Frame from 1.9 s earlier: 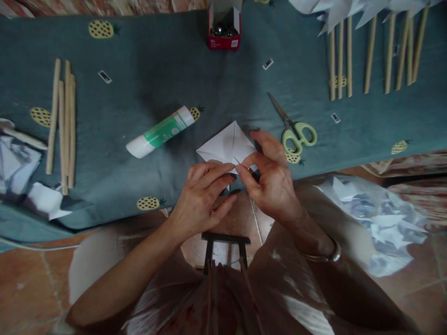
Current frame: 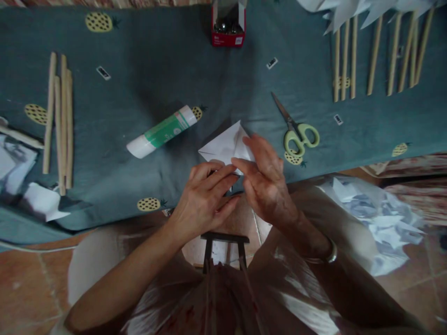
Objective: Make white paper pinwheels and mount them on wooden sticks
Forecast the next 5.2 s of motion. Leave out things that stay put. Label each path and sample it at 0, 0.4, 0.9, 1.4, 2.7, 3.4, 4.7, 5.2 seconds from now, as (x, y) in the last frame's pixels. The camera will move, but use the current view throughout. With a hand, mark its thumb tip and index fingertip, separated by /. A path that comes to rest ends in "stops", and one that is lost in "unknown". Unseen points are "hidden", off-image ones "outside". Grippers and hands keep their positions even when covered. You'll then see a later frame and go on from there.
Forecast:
white folded paper pinwheel: (230, 148) (231, 149) (226, 149) (225, 148) (232, 165) (230, 161) stops
left hand: (238, 196)/(241, 180) (234, 189)/(241, 180) (198, 165)/(211, 162) (240, 186)/(240, 175) (229, 208)/(237, 197) (231, 203)/(238, 190) stops
right hand: (247, 174)/(227, 164) (256, 167)/(242, 146) (257, 165)/(246, 148) (259, 164)/(248, 149) (243, 188)/(239, 192) (243, 178)/(241, 184) (240, 177)/(238, 180) (238, 182)/(227, 177)

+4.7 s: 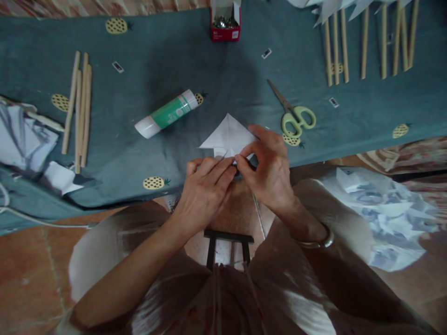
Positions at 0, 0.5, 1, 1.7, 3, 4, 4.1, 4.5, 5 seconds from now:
white folded paper pinwheel: (228, 140) (226, 140) (225, 140) (231, 140) (229, 150) (223, 148) stops
left hand: (231, 181)/(239, 169) (231, 180)/(237, 170) (232, 180)/(237, 172) (231, 176)/(236, 168) (229, 180)/(237, 173) (230, 182)/(237, 174) (231, 182)/(237, 174) (228, 176)/(236, 164) (230, 173)/(238, 158)
right hand: (239, 157)/(237, 159) (236, 160)/(226, 157) (239, 158)/(226, 155) (254, 141)/(249, 122) (250, 162)/(242, 164) (237, 149)/(230, 151) (237, 150)/(229, 151) (236, 150)/(227, 148) (237, 151)/(230, 153)

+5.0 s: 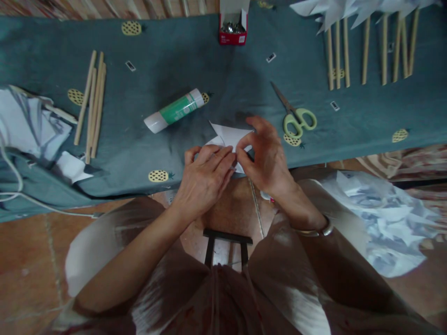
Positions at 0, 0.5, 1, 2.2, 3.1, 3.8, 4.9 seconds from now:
left hand: (232, 169)/(240, 155) (231, 172)/(240, 155) (231, 170)/(237, 155) (231, 170)/(239, 156) (226, 170)/(233, 166) (213, 158)/(219, 160) (220, 165)/(217, 148)
right hand: (239, 148)/(233, 150) (253, 142)/(244, 138) (259, 154)/(245, 152) (248, 159)/(230, 153) (241, 161)/(226, 156) (253, 153)/(240, 139) (250, 150)/(238, 141)

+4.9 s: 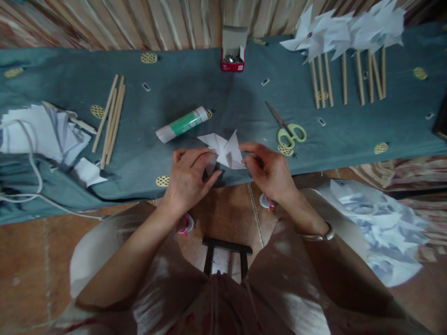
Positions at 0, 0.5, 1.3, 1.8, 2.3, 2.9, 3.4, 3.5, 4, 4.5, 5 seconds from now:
left hand: (221, 171)/(219, 156) (232, 170)/(233, 171) (224, 175)/(230, 178) (225, 177)/(231, 179) (226, 179)/(234, 180) (225, 179)/(233, 178) (226, 179)/(233, 177) (226, 179)/(233, 177) (226, 178)/(233, 175) (224, 177)/(231, 175) (213, 172)/(219, 157)
right hand: (248, 158)/(238, 151) (255, 163)/(241, 155) (242, 176)/(238, 175) (242, 170)/(240, 173) (240, 164)/(236, 168) (238, 163)/(235, 167) (238, 163)/(234, 166) (238, 163)/(234, 165) (238, 165)/(227, 161) (235, 167)/(225, 163) (236, 169)/(225, 164)

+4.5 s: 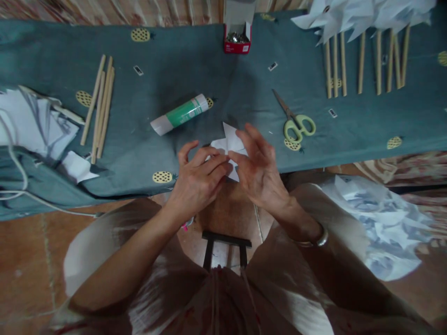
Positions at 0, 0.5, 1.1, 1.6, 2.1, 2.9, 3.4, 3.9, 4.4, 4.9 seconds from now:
left hand: (226, 174)/(234, 171) (214, 168)/(220, 152) (218, 158)/(223, 158) (221, 155)/(223, 158) (222, 153)/(221, 157) (224, 155)/(222, 158) (224, 157)/(223, 159) (219, 150)/(220, 152) (218, 180)/(210, 162) (224, 171)/(212, 157)
right hand: (237, 163)/(227, 159) (238, 164)/(226, 159) (243, 163)/(228, 154) (242, 161)/(231, 148) (243, 160)/(230, 150) (242, 160)/(232, 158) (241, 161)/(227, 158) (245, 169)/(227, 157) (243, 169)/(227, 156) (241, 170)/(227, 156)

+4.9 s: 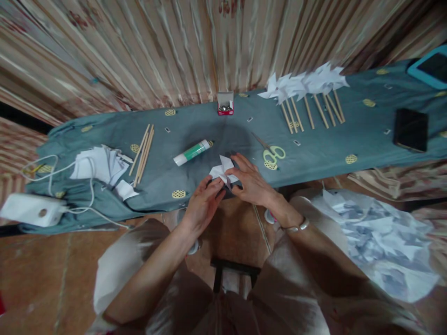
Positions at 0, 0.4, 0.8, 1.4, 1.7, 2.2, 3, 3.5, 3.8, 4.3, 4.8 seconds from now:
white folded paper pinwheel: (223, 170) (223, 169) (223, 168) (220, 160) (222, 160) (226, 160) (232, 167) (236, 171) (236, 170) (236, 173) (230, 167)
left hand: (221, 184)/(213, 176) (222, 183)/(216, 176) (224, 180)/(218, 174) (222, 169)/(205, 157) (223, 165)/(205, 151) (225, 163)/(210, 150) (235, 170)/(215, 150) (241, 175)/(219, 151) (238, 173)/(224, 161) (243, 176)/(237, 181) (233, 169)/(229, 172)
right hand: (236, 186)/(225, 177) (233, 188)/(225, 177) (232, 187)/(225, 175) (226, 189)/(217, 167) (227, 192)/(218, 167) (230, 190)/(223, 165) (242, 170)/(241, 154) (236, 176)/(241, 160) (237, 174)/(241, 159) (237, 176)/(241, 159) (253, 167)/(259, 155)

